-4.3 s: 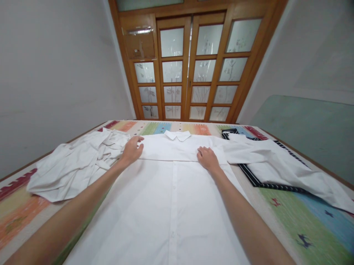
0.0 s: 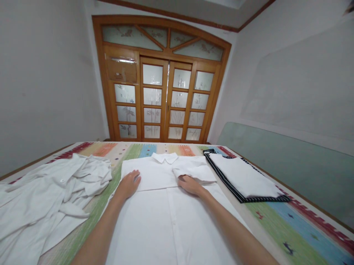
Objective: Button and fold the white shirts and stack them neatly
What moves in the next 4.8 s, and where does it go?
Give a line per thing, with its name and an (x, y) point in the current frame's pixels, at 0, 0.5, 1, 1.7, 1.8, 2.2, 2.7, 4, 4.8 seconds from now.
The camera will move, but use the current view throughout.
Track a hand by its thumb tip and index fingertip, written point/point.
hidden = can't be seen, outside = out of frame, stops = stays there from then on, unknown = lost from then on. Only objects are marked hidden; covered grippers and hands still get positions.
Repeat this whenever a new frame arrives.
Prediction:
white collared button-up shirt: (171, 210) (172, 215) (175, 217) (175, 223) (175, 225) (176, 221) (174, 222) (170, 213) (169, 213)
left hand: (139, 177)/(141, 174) (139, 177)/(141, 174) (141, 174)/(143, 175) (140, 178)/(136, 163) (136, 178)/(133, 163) (132, 174)/(131, 164) (131, 176)/(132, 169) (129, 175)/(131, 170) (127, 173)/(129, 169)
right hand: (179, 180)/(178, 182) (170, 177)/(168, 176) (155, 181)/(154, 178) (134, 191)/(142, 175) (137, 191)/(144, 175) (172, 183)/(167, 174) (185, 177)/(185, 172) unknown

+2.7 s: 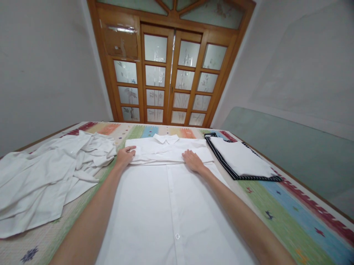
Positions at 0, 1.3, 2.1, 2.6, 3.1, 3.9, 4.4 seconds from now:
white collared button-up shirt: (171, 191) (169, 185) stops

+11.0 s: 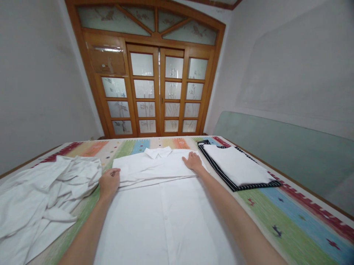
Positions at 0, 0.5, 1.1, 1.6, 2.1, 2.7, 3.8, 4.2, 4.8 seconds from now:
white collared button-up shirt: (165, 208) (168, 208) (167, 208) (167, 210) (168, 213) (167, 216) (169, 213) stops
left hand: (117, 173)/(121, 172) (116, 173)/(121, 172) (114, 173)/(118, 171) (115, 173)/(119, 174) (115, 173)/(118, 175) (123, 175)/(125, 174) stops
right hand: (183, 157)/(190, 153) (188, 152)/(190, 152) (192, 151)/(196, 150) (189, 155)/(190, 151) (197, 184)/(200, 173) (206, 178)/(205, 173) (211, 170)/(209, 171) stops

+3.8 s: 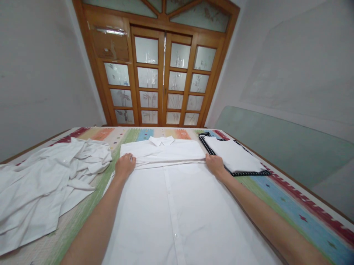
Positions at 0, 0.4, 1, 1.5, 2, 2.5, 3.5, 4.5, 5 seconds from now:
left hand: (133, 158)/(133, 158) (132, 158)/(133, 158) (132, 158)/(132, 157) (132, 158)/(133, 158) (132, 157)/(133, 157) (133, 158)/(132, 157) (132, 157)/(133, 157) (133, 158)/(132, 158) (133, 180)/(131, 169)
right hand: (209, 159)/(208, 160) (208, 158)/(208, 160) (210, 159)/(209, 160) (205, 152)/(204, 153) (205, 155)/(201, 154) (205, 159)/(199, 152) (186, 150)/(187, 145) (193, 171)/(200, 160) (196, 175)/(197, 164)

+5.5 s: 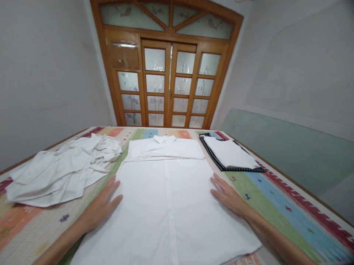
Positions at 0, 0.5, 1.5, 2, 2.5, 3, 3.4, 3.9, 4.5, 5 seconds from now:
left hand: (121, 194)/(121, 182) (108, 190)/(105, 185) (118, 186)/(115, 185) (116, 196)/(119, 188) (107, 199)/(114, 186) (109, 199)/(110, 195) (109, 186)/(107, 189) (116, 184)/(111, 187) (109, 195)/(100, 195) (104, 198)/(105, 182)
right hand: (211, 189)/(209, 178) (222, 190)/(217, 186) (220, 191)/(218, 193) (220, 185)/(215, 181) (226, 185)/(217, 179) (223, 182)/(223, 185) (225, 174)/(228, 180) (218, 176)/(221, 182) (219, 184)/(224, 182) (224, 195)/(220, 188)

